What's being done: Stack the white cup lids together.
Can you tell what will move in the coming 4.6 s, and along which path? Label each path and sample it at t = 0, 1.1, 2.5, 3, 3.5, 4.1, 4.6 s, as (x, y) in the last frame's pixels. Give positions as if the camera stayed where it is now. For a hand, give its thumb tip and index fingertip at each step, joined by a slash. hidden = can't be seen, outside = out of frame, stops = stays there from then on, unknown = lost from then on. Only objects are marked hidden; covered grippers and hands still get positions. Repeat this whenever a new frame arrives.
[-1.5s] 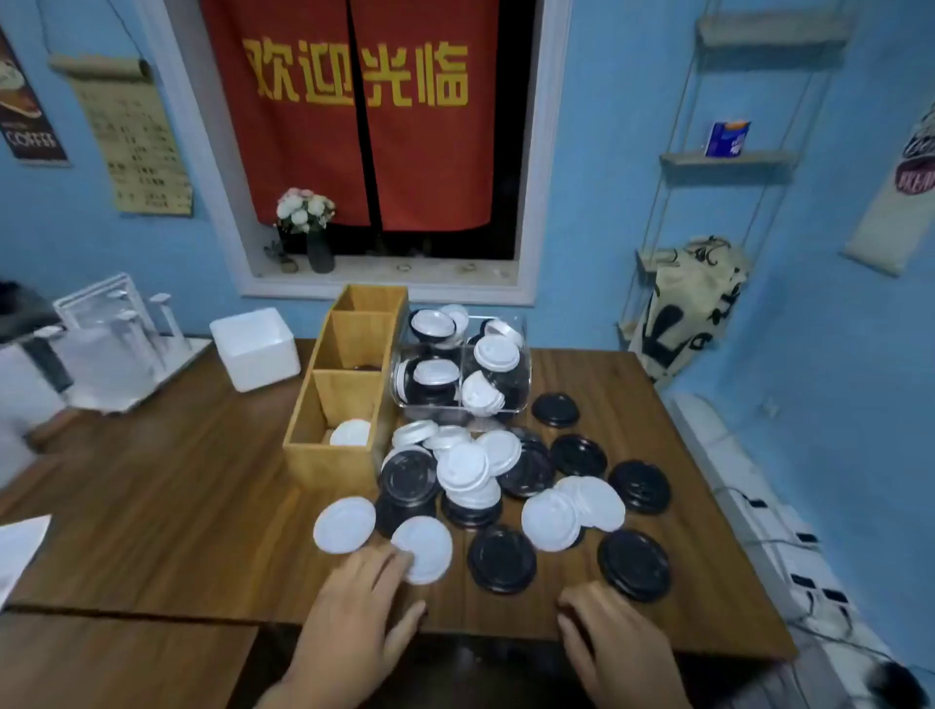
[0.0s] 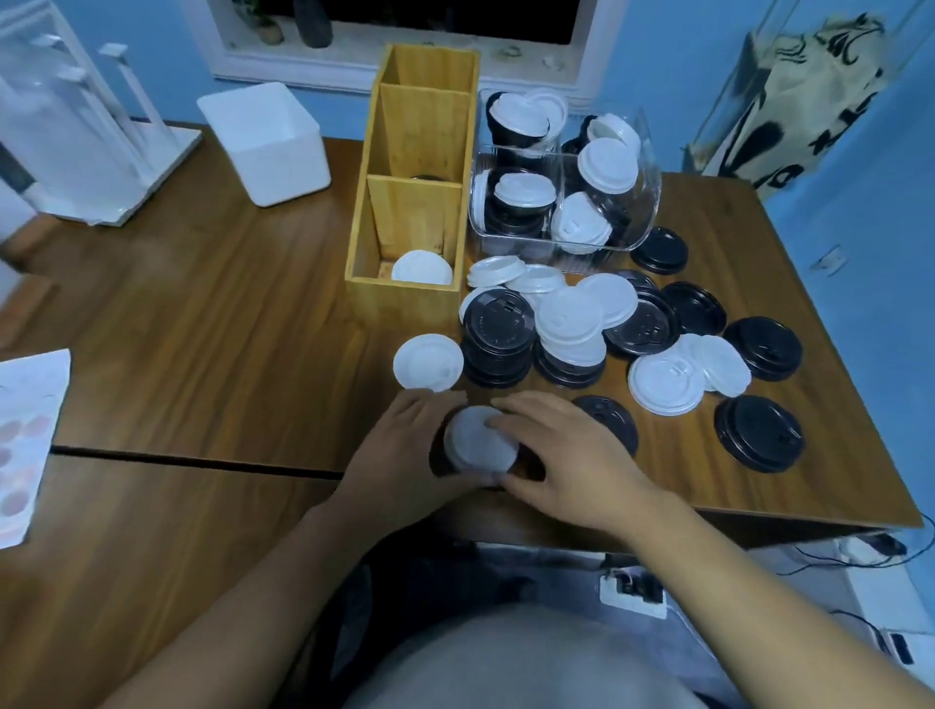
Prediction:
white cup lid: (479, 440) (478, 438) (451, 427) (455, 421) (461, 417) hidden hidden
white cup lid: (428, 363) (413, 413) (450, 433) (455, 425) (460, 421) hidden hidden
white cup lid: (568, 316) (568, 316) (568, 316) (568, 316) (565, 322) (467, 414) (463, 416)
left hand: (491, 474)/(460, 403) (406, 441)/(398, 378) (446, 463)/(446, 388) (455, 451)/(444, 384) (458, 443)/(441, 375) (460, 447)/(443, 383) (463, 450)/(446, 387)
right hand: (496, 474)/(494, 423) (481, 471)/(495, 432) (460, 463)/(441, 401) (467, 449)/(456, 392) (558, 350)/(551, 292) (457, 437)/(462, 389) (448, 444)/(454, 398)

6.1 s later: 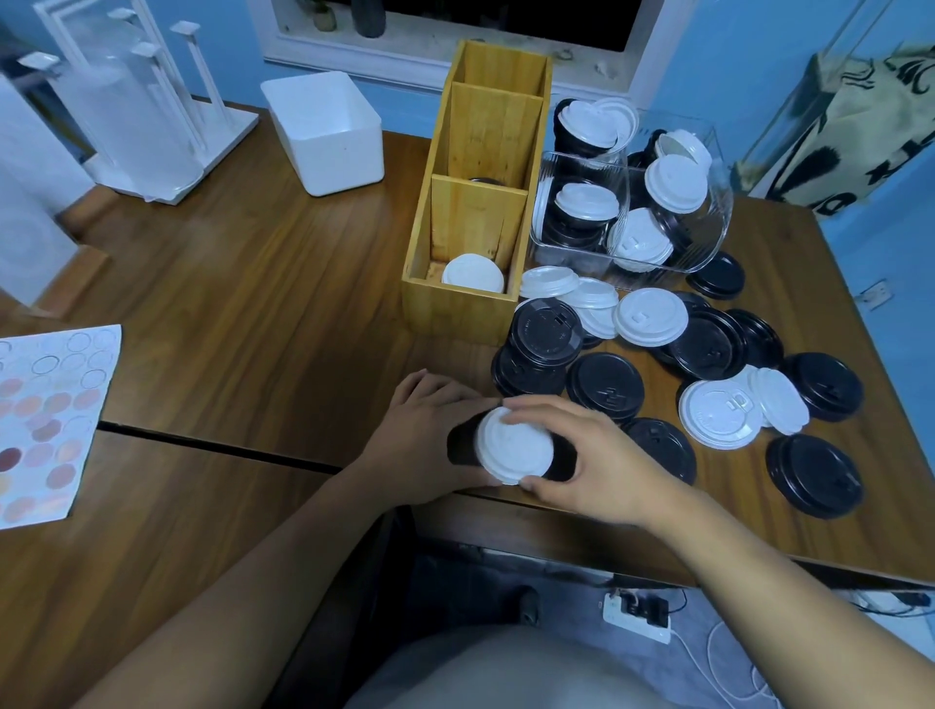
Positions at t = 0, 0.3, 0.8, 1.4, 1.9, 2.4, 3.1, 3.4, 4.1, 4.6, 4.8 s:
white cup lid: (514, 444) (515, 443) (514, 443) (576, 436) hidden hidden hidden hidden hidden hidden hidden
white cup lid: (652, 316) (652, 316) (652, 316) (665, 315) (613, 424) (585, 432) (577, 432) (476, 400) (467, 383) stops
black cup lid: (657, 453) (657, 453) (657, 453) (657, 453) (657, 453) (657, 453) (657, 453) (657, 453) (665, 470) (571, 431) (566, 430)
black cup lid: (605, 386) (605, 386) (605, 386) (605, 386) (605, 386) (605, 386) (605, 386) (605, 386) (615, 381) (630, 409) (605, 422)
left hand: (505, 474)/(497, 397) (505, 475)/(495, 401) (509, 477)/(499, 403) (575, 474)/(549, 405) (588, 470)/(549, 404) (584, 474)/(545, 403) (578, 473)/(549, 402) (476, 438)/(456, 367) (681, 524)/(632, 433) (600, 463)/(543, 407) (598, 464)/(540, 410)
right hand: (521, 482)/(506, 418) (508, 472)/(503, 422) (499, 471)/(507, 415) (643, 352)/(643, 298) (578, 464)/(580, 397) (566, 460)/(565, 414) (573, 462)/(572, 403) (625, 398)/(606, 354) (603, 405)/(612, 351) (617, 426)/(622, 370) (593, 442)/(598, 386)

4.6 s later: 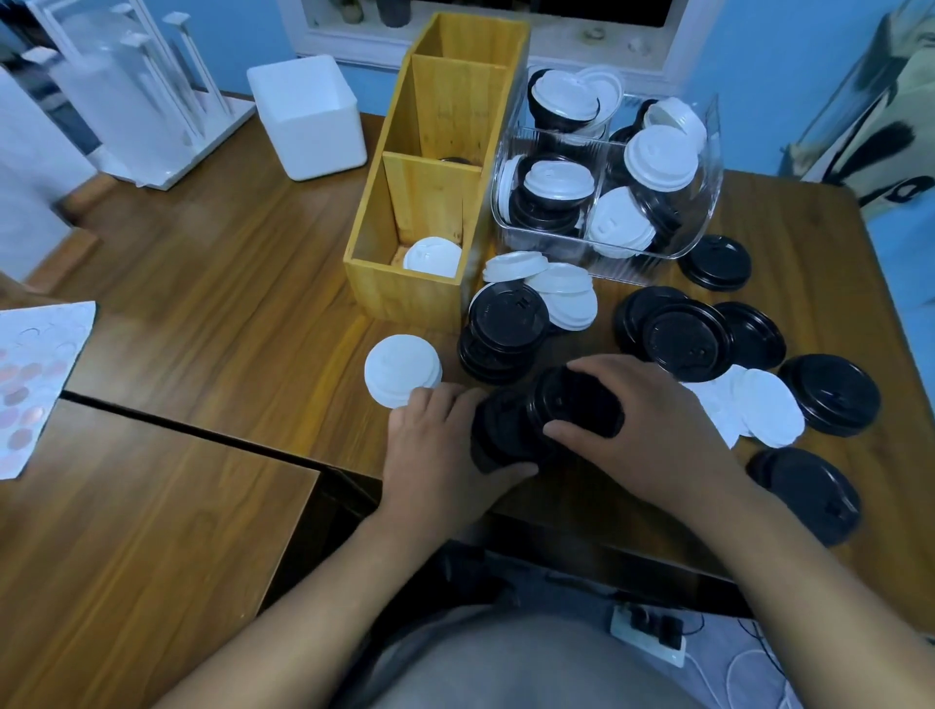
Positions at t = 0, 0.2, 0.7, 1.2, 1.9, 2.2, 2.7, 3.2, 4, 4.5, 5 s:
black cup lid: (576, 406) (551, 419) (554, 430) (556, 444) (552, 442) (555, 439) (550, 429) hidden hidden hidden hidden
black cup lid: (685, 339) (685, 339) (685, 339) (685, 339) (685, 339) (685, 339) (681, 335) (552, 423) (558, 429) (558, 426) hidden
black cup lid: (649, 313) (649, 313) (649, 313) (649, 313) (649, 313) (649, 313) (649, 313) (649, 313) (649, 313) (649, 320) (556, 423)
left hand: (538, 463)/(489, 399) (537, 464)/(486, 403) (522, 481)/(510, 387) (553, 488)/(520, 405) (545, 484)/(532, 401) (545, 484)/(529, 400) (546, 473)/(520, 393) (547, 475)/(522, 379) (551, 471)/(529, 388) (551, 462)/(529, 387) (549, 467)/(528, 375)
right hand: (551, 424)/(570, 363) (526, 440)/(547, 379) (541, 464)/(555, 374) (540, 479)/(566, 398) (538, 474)/(562, 392) (536, 470)/(561, 388) (653, 367)/(679, 282) (553, 474)/(567, 408) (538, 460)/(540, 382) (619, 337)/(666, 288) (586, 472)/(534, 364)

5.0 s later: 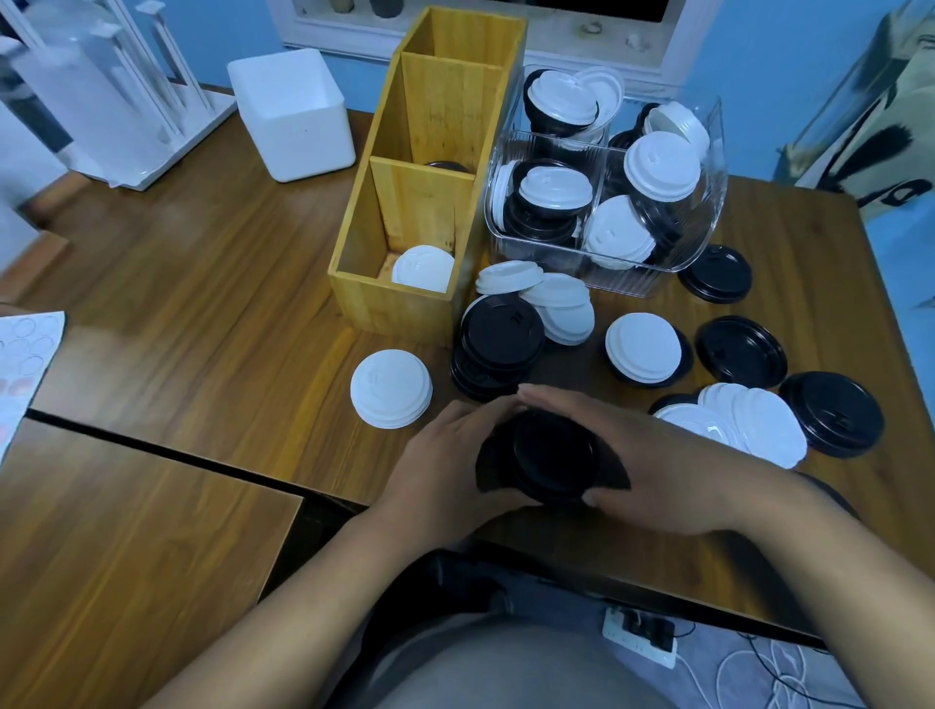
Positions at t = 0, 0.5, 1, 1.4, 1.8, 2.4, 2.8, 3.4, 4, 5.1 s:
black cup lid: (552, 452) (561, 457) (556, 454) (549, 446) (532, 439) hidden hidden hidden hidden hidden
black cup lid: (503, 330) (503, 330) (503, 330) (503, 330) (501, 329) (538, 427) (530, 447) (538, 456) (559, 411) (571, 410)
white cup lid: (695, 431) (695, 431) (695, 431) (695, 431) (695, 431) (695, 431) (695, 431) (695, 431) (695, 431) (669, 532)
left hand: (544, 495)/(523, 396) (540, 508)/(521, 397) (538, 507)/(528, 409) (537, 502)/(525, 403) (530, 500)/(502, 401) (523, 503)/(499, 382) (527, 500)/(505, 395) (527, 511)/(506, 393) (563, 454)/(520, 378) (675, 389)/(653, 326)
right hand: (583, 501)/(529, 388) (558, 504)/(538, 402) (530, 506)/(529, 406) (519, 496)/(520, 402) (498, 361)/(534, 302) (569, 472)/(520, 346) (508, 492)/(533, 382) (537, 500)/(503, 403) (584, 454)/(566, 386) (666, 581)/(673, 472)

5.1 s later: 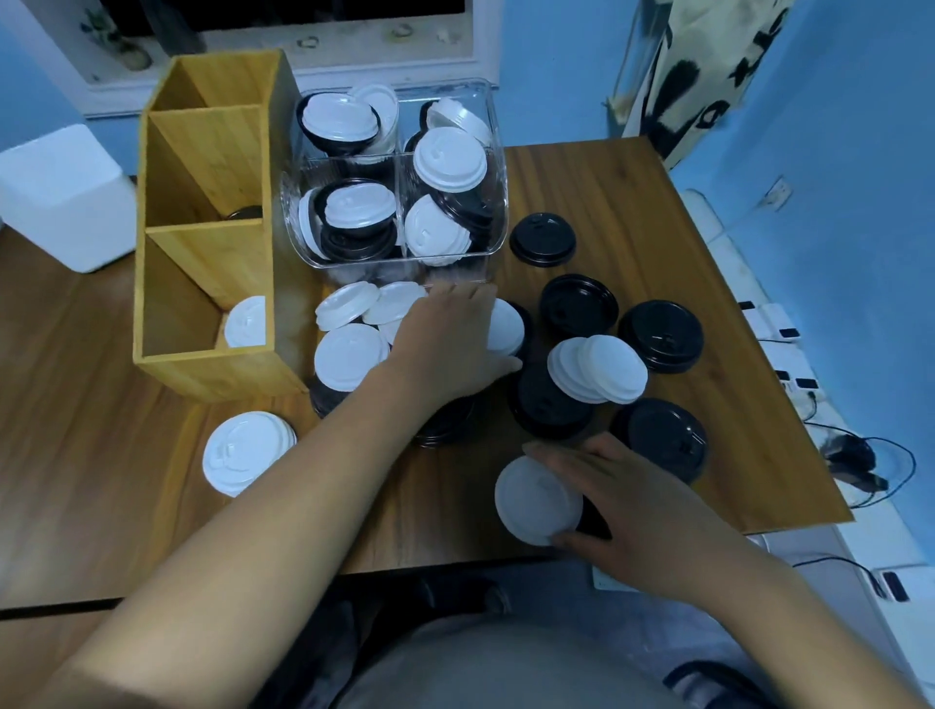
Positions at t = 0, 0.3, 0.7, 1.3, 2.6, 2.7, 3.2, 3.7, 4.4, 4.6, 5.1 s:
white cup lid: (248, 452) (248, 452) (248, 452) (248, 452) (248, 452) (248, 452) (250, 453) (358, 508) hidden hidden hidden
white cup lid: (538, 498) (538, 493) (533, 491) (522, 484) (457, 508) (458, 508) (456, 510) (369, 505) (351, 505) (311, 489) (240, 431)
white cup lid: (498, 327) (498, 327) (496, 343) (425, 522) (461, 509) (461, 509) hidden hidden hidden hidden hidden
left hand: (520, 361)/(488, 309) (509, 353)/(477, 304) (518, 391)/(493, 308) (461, 573)/(424, 478) (440, 554)/(422, 469) (439, 553)/(425, 470) (267, 492)/(219, 429) (378, 559)/(325, 462) (371, 557)/(333, 463) (332, 530)/(298, 453) (265, 472)/(187, 406)
right hand: (547, 545)/(521, 444) (576, 505)/(566, 431) (540, 518)/(532, 447) (511, 529)/(520, 447) (465, 551)/(440, 479) (464, 553)/(437, 481) (466, 569)/(436, 493) (380, 565)/(348, 479) (347, 546)/(325, 484) (316, 517)/(304, 461) (310, 382)/(338, 326)

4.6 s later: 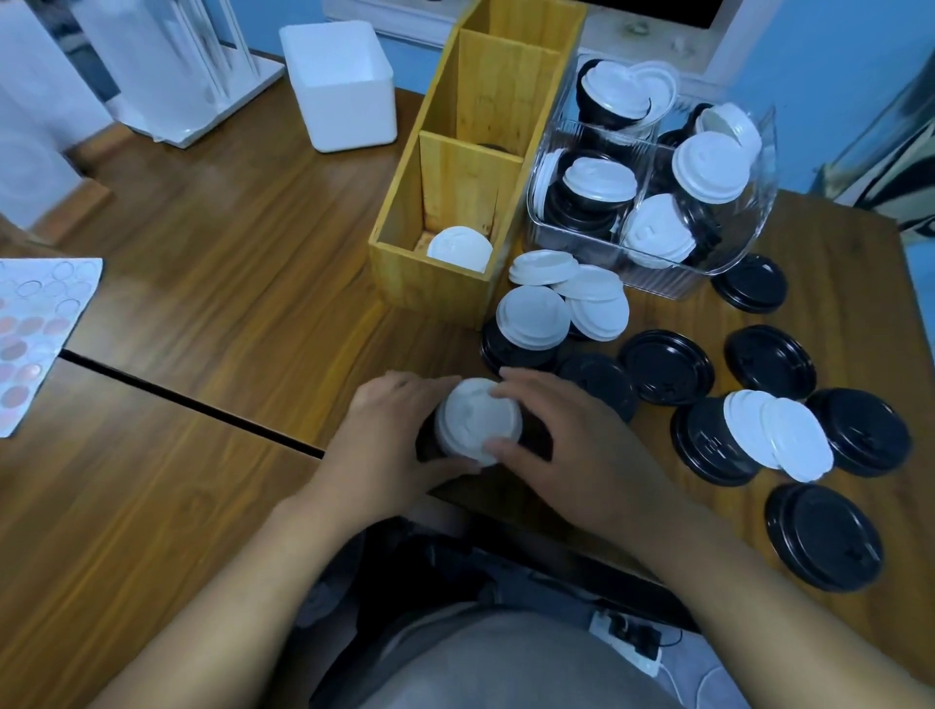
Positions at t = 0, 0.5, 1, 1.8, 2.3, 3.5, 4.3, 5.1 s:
white cup lid: (479, 420) (423, 341) (424, 339) (424, 339) (424, 339) (424, 339) (434, 384) hidden
white cup lid: (532, 317) (519, 319) (483, 445) (499, 448) (501, 458) (525, 494) hidden hidden
white cup lid: (589, 284) (589, 284) (589, 284) (616, 301) (549, 478) (533, 487) (464, 372) (438, 358)
left hand: (482, 464)/(467, 382) (432, 386)/(387, 300) (446, 462)/(433, 391) (511, 485)/(489, 406) (508, 512)/(493, 408) (516, 526)/(522, 444) (452, 423)/(428, 337) (443, 393)/(426, 321)
right hand: (486, 447)/(485, 392) (500, 324)/(539, 285) (473, 482)/(481, 411) (600, 334)/(632, 277) (547, 534)/(566, 456) (514, 538)/(536, 448) (456, 414)/(459, 331) (470, 335)/(478, 311)

